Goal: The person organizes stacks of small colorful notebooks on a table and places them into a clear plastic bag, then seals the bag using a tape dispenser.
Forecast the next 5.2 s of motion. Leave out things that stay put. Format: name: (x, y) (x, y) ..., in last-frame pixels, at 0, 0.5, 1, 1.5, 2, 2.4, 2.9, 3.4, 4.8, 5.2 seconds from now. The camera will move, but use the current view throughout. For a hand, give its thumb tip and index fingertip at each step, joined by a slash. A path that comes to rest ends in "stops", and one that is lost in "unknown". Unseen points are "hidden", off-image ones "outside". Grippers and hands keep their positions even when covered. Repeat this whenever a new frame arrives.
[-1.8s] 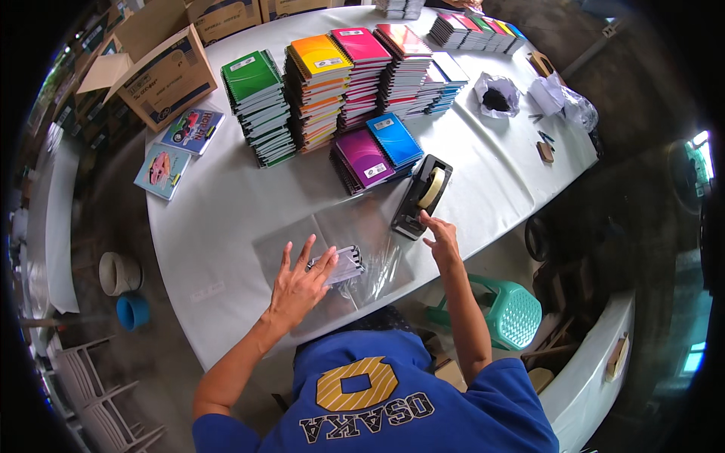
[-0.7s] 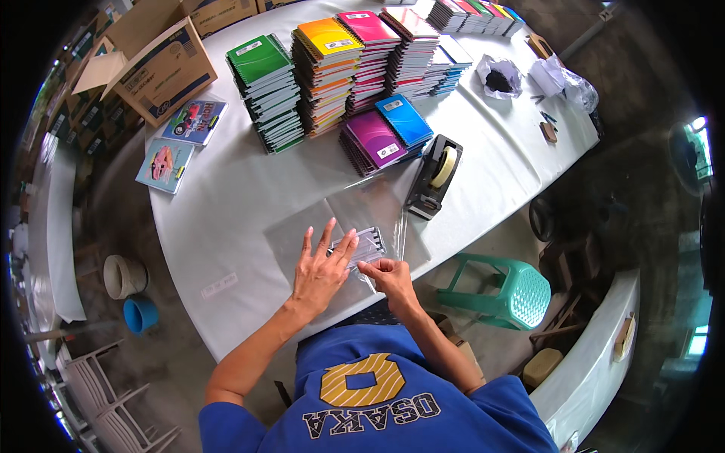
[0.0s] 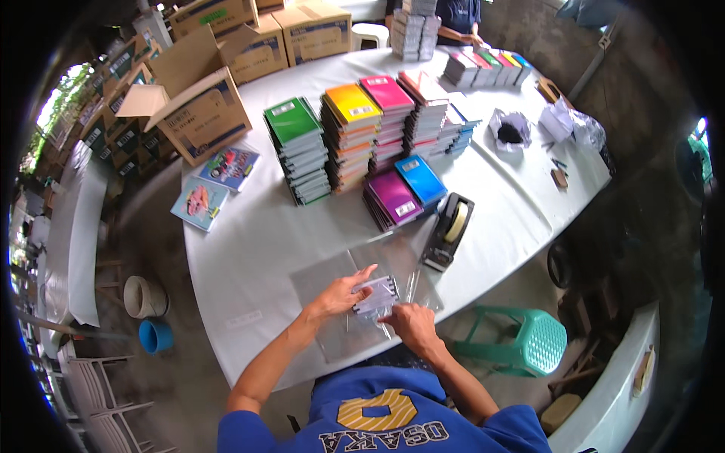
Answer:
plastic-wrapped bundle of small notebooks: (375, 294) (383, 285) (366, 282) (366, 279) (369, 280) (368, 278) (368, 280) (367, 276) (370, 284) (375, 282)
left hand: (372, 296)/(374, 269) (302, 297)/(312, 282) (376, 304)/(343, 254) (334, 274)/(332, 251) (362, 313)/(356, 292) (364, 301)/(364, 284) (361, 313)/(349, 295) (364, 299)/(364, 283) (366, 309)/(371, 272) (365, 305)/(378, 277)
right hand: (380, 319)/(396, 321) (353, 309)/(353, 294) (370, 300)/(369, 263) (398, 278)/(398, 279) (396, 294)/(389, 274) (387, 297)/(378, 280) (386, 296)/(375, 280) (383, 293)/(376, 279) (390, 296)/(371, 283) (450, 251)/(453, 255)

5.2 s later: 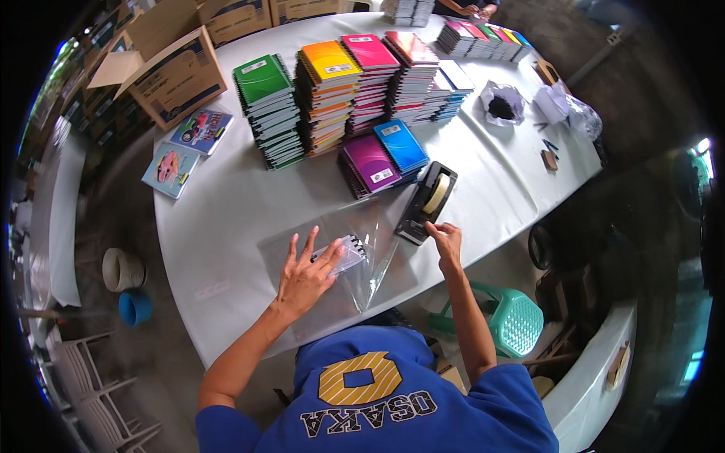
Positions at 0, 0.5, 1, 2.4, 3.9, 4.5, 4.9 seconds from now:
plastic-wrapped bundle of small notebooks: (341, 255) (338, 254) (340, 253) (344, 269) (163, 224) (167, 218) (167, 218)
light blue notebook with pink cartoon: (171, 170) (171, 170) (171, 170) (171, 170) (171, 170) (171, 163) (165, 156)
left hand: (331, 279)/(344, 249) (328, 279)/(339, 249) (331, 278)/(342, 249) (322, 272)/(309, 246) (186, 197)/(158, 176) (188, 162)/(184, 154) (187, 134)/(185, 122)
right hand: (424, 223)/(427, 227) (421, 235)/(415, 236) (346, 259)/(350, 273) (364, 251)/(358, 264) (359, 261)/(356, 259) (364, 252)/(363, 249) (363, 249)/(361, 246)

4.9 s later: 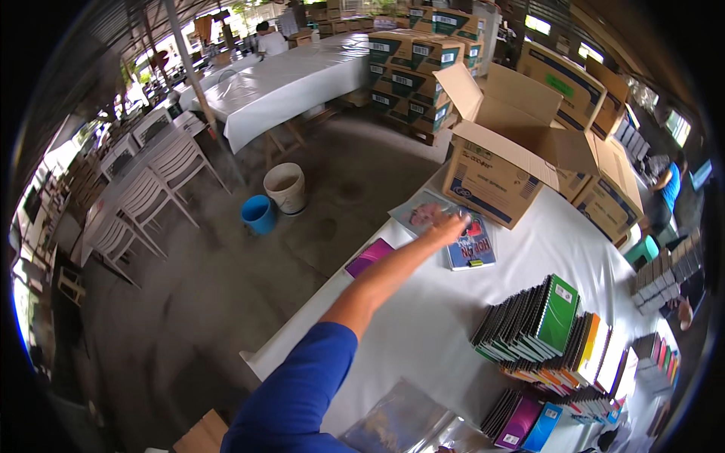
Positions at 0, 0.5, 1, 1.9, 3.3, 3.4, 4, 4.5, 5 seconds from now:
clear plastic sheet: (416, 425) (416, 425) (414, 431) (414, 434) (417, 435) (418, 435) (419, 436) (420, 439) (420, 442)
left hand: (460, 229)/(468, 216) (430, 385)/(451, 379) outside outside outside outside outside outside outside
right hand: (443, 452)/(444, 448) outside outside outside outside outside outside stops

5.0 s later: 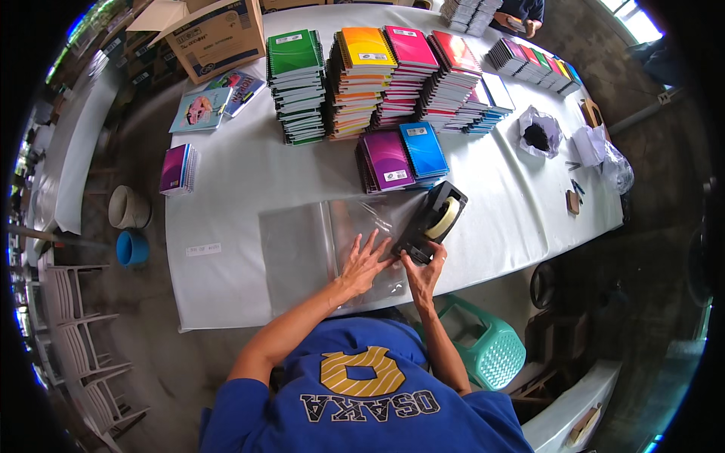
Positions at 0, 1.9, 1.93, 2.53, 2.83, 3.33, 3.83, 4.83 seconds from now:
left hand: (367, 278)/(396, 259) outside outside outside outside (313, 280)/(298, 247) (320, 291)/(319, 268) (274, 314)/(264, 291)
right hand: (403, 253)/(430, 243) (352, 265)/(351, 264) (352, 266)/(351, 264) (347, 272)/(346, 270) (348, 275)/(345, 272) (357, 249)/(352, 247) (381, 198)/(380, 194) (485, 112)/(482, 95)

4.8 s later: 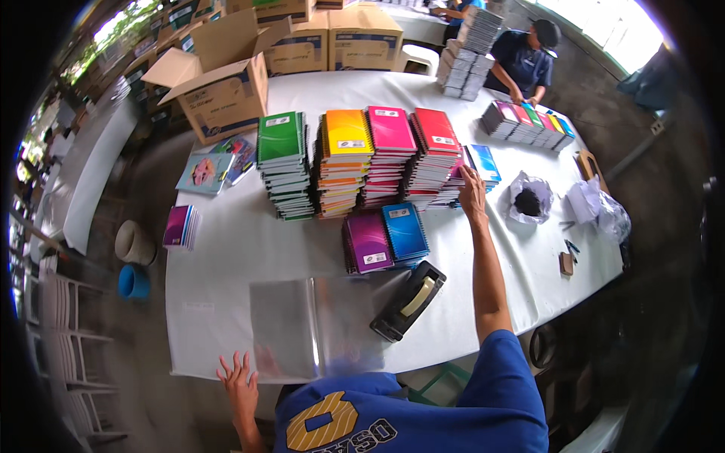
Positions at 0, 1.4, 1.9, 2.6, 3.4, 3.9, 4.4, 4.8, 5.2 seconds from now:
purple spiral notebook: (369, 240) (293, 288) (292, 301) hidden hidden hidden hidden hidden hidden
blue spiral notebook: (404, 231) (423, 211) (390, 237) (306, 300) (332, 335) (340, 294) (360, 266) (343, 276) (337, 274)
purple spiral notebook: hidden (359, 242) (359, 242) (367, 236) (305, 316) (311, 275) (334, 246) hidden hidden
red spiral notebook: (436, 130) (436, 130) (436, 130) (436, 130) (436, 130) (437, 129) (439, 134) (319, 246) (311, 242)
left hand: (257, 376)/(249, 354) (251, 300)/(279, 283) (260, 302)/(291, 292) (295, 315)/(303, 290) (284, 311)/(311, 300) (303, 275)/(315, 266) (320, 239)/(338, 235) (306, 242)/(323, 236) (283, 230)/(313, 223)
right hand: (468, 184)/(465, 167) (420, 227)/(438, 220) (406, 226)/(393, 221) (379, 263)/(361, 241) (325, 294)/(313, 303) (430, 162)/(437, 135) (451, 155)/(448, 146) (358, 219)/(351, 205) (401, 146)/(395, 135)

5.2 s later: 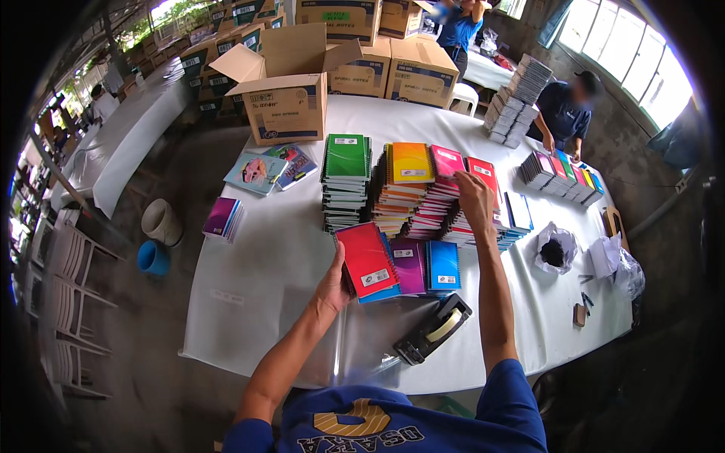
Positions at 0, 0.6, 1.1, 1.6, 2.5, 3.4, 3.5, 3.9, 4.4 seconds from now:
blue spiral notebook: (381, 292) (388, 277) (377, 288) (388, 265) (387, 300) hidden hidden hidden hidden
red spiral notebook: (367, 259) (376, 245) (363, 257) (373, 232) (378, 263) (299, 269) stops
pink spiral notebook: (449, 164) (433, 173) (405, 156) (407, 163) (411, 168) (401, 164) (402, 165) (404, 158) hidden
yellow spiral notebook: (410, 163) (413, 181) (397, 179) (398, 186) (405, 191) (398, 187) (401, 187) (399, 182) (396, 179)
left hand: (343, 243)/(367, 242) (363, 235)/(375, 234) (352, 251)/(362, 247) (361, 225)/(370, 221) (369, 258)/(377, 249) (390, 201)/(387, 200) (396, 191)/(394, 202) (387, 186)/(390, 193) (379, 180)/(389, 186)
right hand: (457, 187)/(454, 176) (446, 190)/(441, 173) (412, 178)/(408, 171) (420, 189)/(414, 178) (423, 193)/(414, 182) (413, 185)/(406, 176) (412, 183)/(406, 175) (406, 166)/(398, 165) (403, 169)/(396, 167)

